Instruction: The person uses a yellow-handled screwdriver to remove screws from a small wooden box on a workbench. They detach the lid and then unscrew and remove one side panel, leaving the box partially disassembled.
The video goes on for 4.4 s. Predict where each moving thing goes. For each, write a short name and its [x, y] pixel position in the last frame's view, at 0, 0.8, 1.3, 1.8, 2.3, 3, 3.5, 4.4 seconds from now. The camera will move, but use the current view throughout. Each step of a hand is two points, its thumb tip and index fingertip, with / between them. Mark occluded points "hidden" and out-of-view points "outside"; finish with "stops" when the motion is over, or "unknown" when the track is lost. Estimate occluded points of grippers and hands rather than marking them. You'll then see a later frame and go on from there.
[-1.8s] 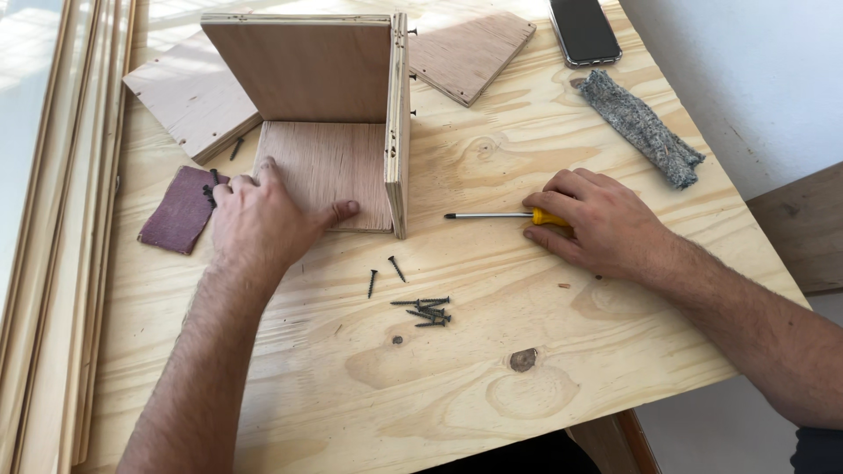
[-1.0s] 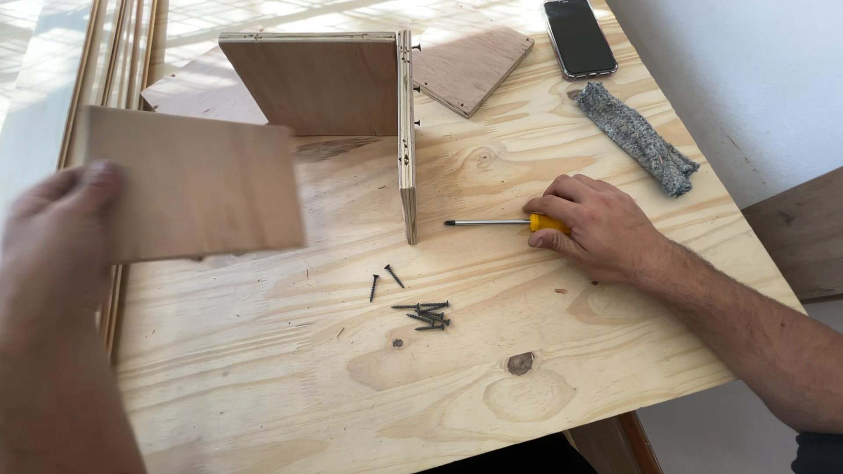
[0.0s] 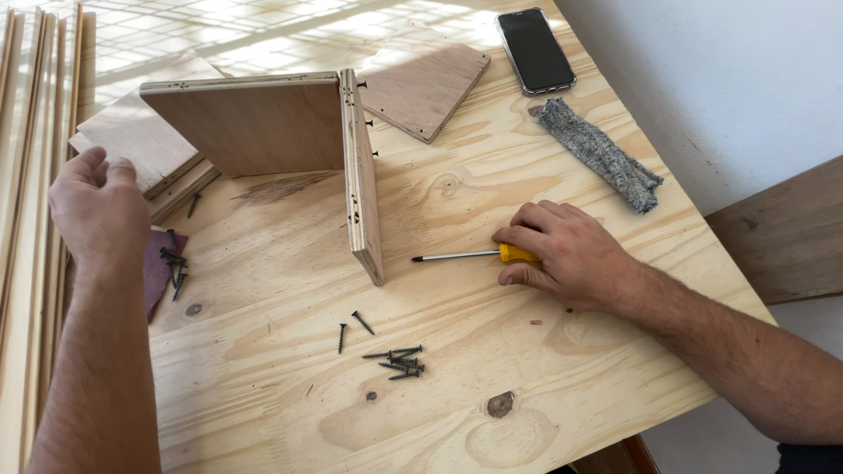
L-shaped plywood box assembly: [310, 142] [309, 143] [324, 162] [315, 154] [307, 153] [305, 160] stops
black screw: [362, 84] [362, 84] [383, 103] [358, 143] hidden hidden hidden hidden
black screw: [369, 122] [384, 132] [394, 139] [376, 178] stops
left hand: [122, 166]/[99, 156] [402, 91]/[346, 92] [381, 112]/[374, 102] [339, 153]/[367, 139] [351, 150]/[373, 133] [367, 144]/[376, 152] [382, 147]/[359, 153] [376, 151]/[364, 160]

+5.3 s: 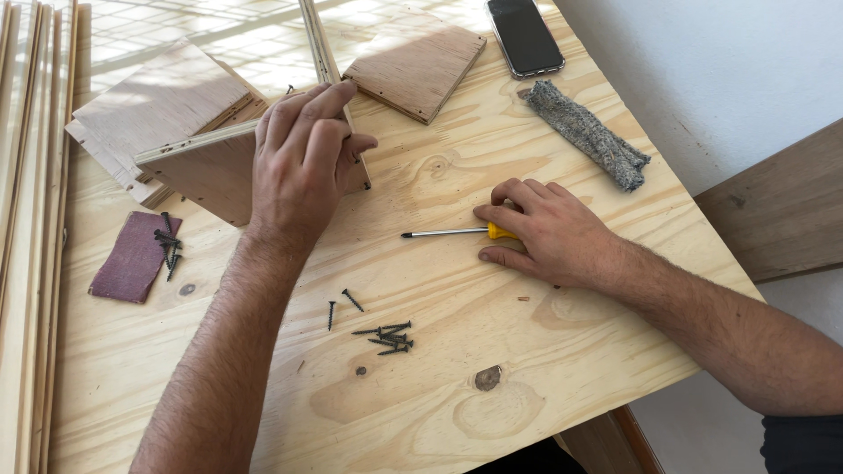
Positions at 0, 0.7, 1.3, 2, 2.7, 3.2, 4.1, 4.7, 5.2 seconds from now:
L-shaped plywood box assembly: [286, 142] [286, 145] [269, 148] stops
left hand: [369, 128]/[334, 145] [373, 129]/[334, 143] [374, 142]/[335, 166] [368, 137]/[341, 160] [368, 154]/[347, 173] [353, 260]/[344, 242] [358, 165]/[350, 197] [356, 168]/[375, 191] [350, 170]/[373, 182]

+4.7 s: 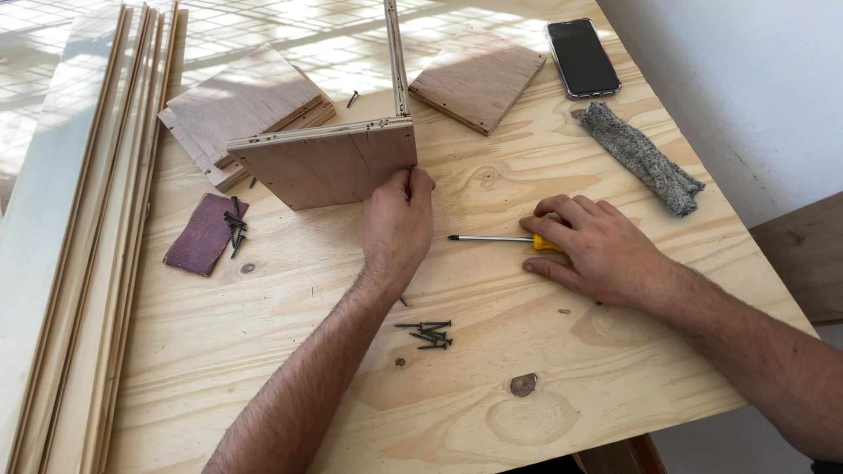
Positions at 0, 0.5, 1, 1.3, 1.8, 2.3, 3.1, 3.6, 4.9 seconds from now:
L-shaped plywood box assembly: [352, 142] [352, 142] [352, 142] [389, 125] [390, 124] [389, 125] [386, 119] [381, 116] [381, 106]
yellow-handled screwdriver: [531, 240] [531, 240] [527, 225] [515, 224] [519, 219] [516, 223] [522, 205] [514, 207] [517, 196]
black screw: [430, 163] [430, 163] [430, 163] [430, 163] [434, 153] [432, 155] [427, 159] [426, 151] [426, 137]
left hand: [417, 170]/[430, 193] [410, 171]/[429, 185] [441, 157]/[431, 180] [392, 127]/[368, 127] [399, 124]/[366, 142] [400, 123]/[368, 142] [405, 128]/[368, 128] [400, 121]/[363, 123] [440, 98]/[434, 65]
right hand: [524, 262]/[528, 230] [525, 260]/[527, 224] [534, 236]/[532, 218] [520, 228]/[520, 248] [526, 221]/[515, 237] [520, 228]/[513, 253] [525, 221]/[542, 215] [507, 228]/[519, 228] [522, 211]/[530, 202]

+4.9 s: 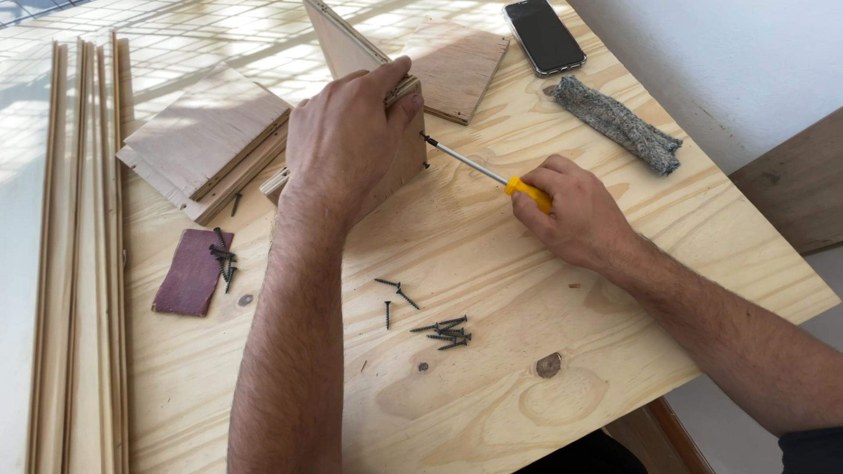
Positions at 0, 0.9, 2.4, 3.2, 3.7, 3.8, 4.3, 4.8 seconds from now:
yellow-handled screwdriver: [506, 183] [495, 199] [499, 204] stops
left hand: [419, 95]/[405, 63] [415, 91]/[404, 64] [427, 107]/[416, 78] [424, 109]/[414, 74] [426, 110]/[417, 78] [426, 109]/[416, 76] [428, 112]/[417, 84] [429, 112]/[415, 89]
right hand: [514, 197]/[519, 187] [494, 203]/[503, 226] [510, 198]/[497, 227] [487, 216]/[472, 202] [490, 213]/[469, 176] [509, 207]/[474, 187] [506, 207]/[477, 188] [501, 209]/[473, 180]

